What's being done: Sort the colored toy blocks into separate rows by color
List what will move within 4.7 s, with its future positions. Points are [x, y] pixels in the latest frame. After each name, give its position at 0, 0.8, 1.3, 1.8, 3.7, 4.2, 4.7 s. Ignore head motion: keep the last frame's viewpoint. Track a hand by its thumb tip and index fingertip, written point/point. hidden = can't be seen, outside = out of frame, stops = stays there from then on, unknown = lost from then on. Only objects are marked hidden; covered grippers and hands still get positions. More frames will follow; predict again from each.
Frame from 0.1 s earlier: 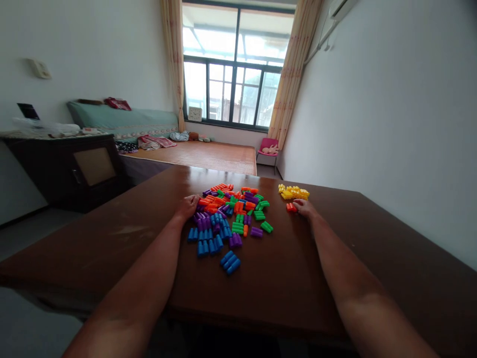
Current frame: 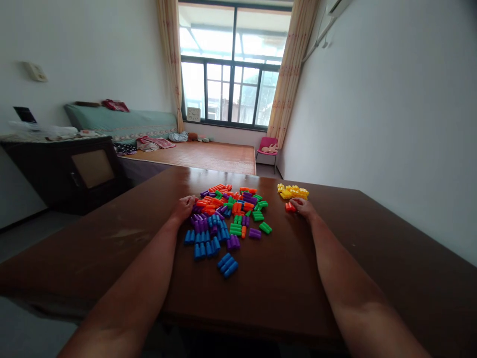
orange toy block: hidden [239, 190] [257, 188] [301, 201] hidden hidden hidden
orange toy block: hidden hidden hidden hidden [276, 192] [301, 203] [294, 205]
left hand: [195, 196]/[198, 201] [249, 186]/[245, 187] [256, 187]/[256, 191] [240, 193]/[241, 193] [268, 191]/[267, 194] [238, 193]/[238, 190] [223, 192]/[226, 189]
right hand: [288, 201]/[289, 202] [290, 199]/[285, 192] [271, 194]/[269, 187] [296, 201]/[299, 198] [266, 198]/[265, 189] [299, 203]/[298, 200] [301, 200]/[299, 193]

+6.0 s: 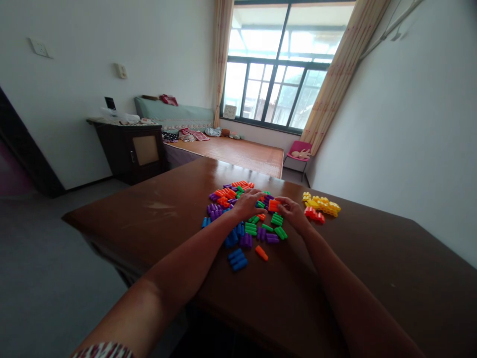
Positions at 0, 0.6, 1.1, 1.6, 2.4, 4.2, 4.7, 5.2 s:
orange toy block: [273, 206] [278, 196] [328, 215] [321, 215] stops
orange toy block: hidden hidden hidden hidden hidden hidden [225, 192] [266, 201]
left hand: [265, 212]/[268, 198] [270, 199]/[269, 196] [267, 201]/[267, 198] [260, 192]/[259, 188] [229, 190]/[230, 186] [225, 176]/[226, 173] [227, 193]/[228, 189] [267, 200]/[269, 198]
right hand: [276, 205]/[274, 200] [277, 202]/[278, 189] [327, 212]/[332, 209] [322, 214]/[320, 211] [332, 215]/[333, 207] [330, 220]/[336, 212] [343, 210]/[343, 201] [264, 207]/[262, 192]

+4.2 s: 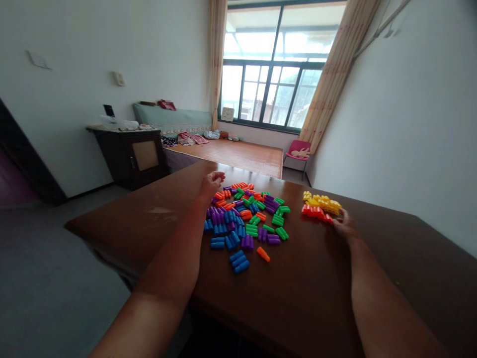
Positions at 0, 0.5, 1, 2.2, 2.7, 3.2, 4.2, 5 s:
orange toy block: hidden [225, 195] [265, 202] [327, 215] stops
orange toy block: hidden hidden hidden hidden [224, 194] [224, 194] [260, 201] [337, 219]
left hand: [223, 178]/[224, 175] [226, 195]/[227, 191] [266, 200]/[268, 199] [245, 187]/[246, 184] [225, 193]/[227, 190] [229, 200]/[229, 197] [259, 203]/[262, 195] [246, 188]/[246, 185]
right hand: [330, 218]/[336, 209] [342, 207]/[341, 199] [263, 207]/[260, 193] [327, 218]/[333, 212] [335, 220]/[339, 211] [341, 213]/[342, 204] [267, 210]/[264, 194] [335, 223]/[335, 217]

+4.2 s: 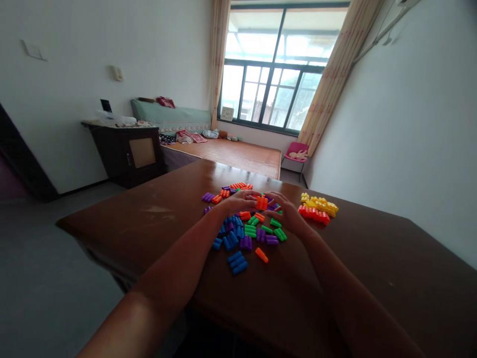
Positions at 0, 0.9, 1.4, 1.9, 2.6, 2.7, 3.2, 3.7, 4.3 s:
orange toy block: [262, 203] [335, 222] [334, 225] [334, 225] [334, 225] [334, 225] hidden hidden hidden
orange toy block: hidden hidden hidden [242, 199] [268, 198] [271, 200] [315, 196] [326, 209] [336, 222]
left hand: [260, 204]/[262, 196] [246, 189]/[246, 185] [227, 191]/[232, 187] [245, 197]/[244, 199] [265, 198]/[266, 195] [268, 200]/[269, 196] [263, 201]/[262, 196] [253, 194]/[252, 191] [230, 184]/[230, 179]
right hand: [267, 211]/[264, 195] [333, 225]/[333, 220] [348, 225]/[348, 215] unknown

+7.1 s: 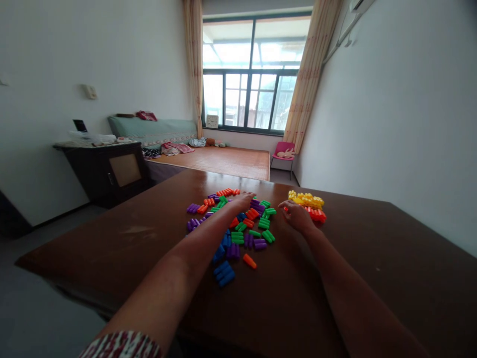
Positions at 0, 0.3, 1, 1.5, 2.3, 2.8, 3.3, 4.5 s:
orange toy block: hidden [247, 203] [249, 205] [300, 207] hidden hidden hidden hidden
orange toy block: hidden hidden hidden hidden hidden hidden [226, 207] [302, 221]
left hand: [247, 205]/[257, 197] [244, 206]/[249, 198] [252, 214]/[246, 203] [236, 209]/[238, 203] [211, 190]/[211, 187] [227, 192]/[227, 191] [227, 212]/[227, 207] [196, 262]/[206, 230]
right hand: [283, 210]/[279, 209] [281, 209]/[278, 210] [253, 214]/[248, 201] [295, 210]/[297, 202] [288, 213]/[285, 209] [282, 206]/[276, 202] [278, 207]/[271, 204] [295, 210]/[294, 209]

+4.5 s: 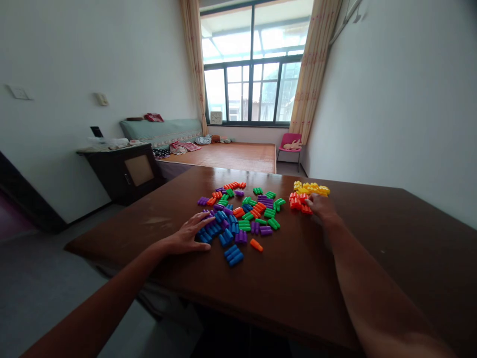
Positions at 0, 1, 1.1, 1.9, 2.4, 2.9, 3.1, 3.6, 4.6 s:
orange toy block: [259, 208] [259, 210] [259, 209] [274, 199] [294, 201] [316, 204] [319, 206] [317, 204] hidden
narrow orange toy block: [256, 214] [256, 214] [256, 214] [256, 214] [256, 214] [256, 214] [256, 214] [254, 217] [307, 200]
blue toy block: [233, 256] [234, 246] [235, 245] [229, 244] stops
left hand: [208, 246]/[215, 219] [241, 243]/[248, 240] [242, 237]/[247, 233] [202, 193]/[207, 194] [201, 193]/[206, 195] [202, 194]/[206, 195] [207, 193]/[211, 194] [212, 196]/[216, 201] unknown
right hand: [299, 198]/[298, 197] [259, 207]/[259, 202] [260, 204]/[261, 200] [276, 198]/[276, 195] unknown

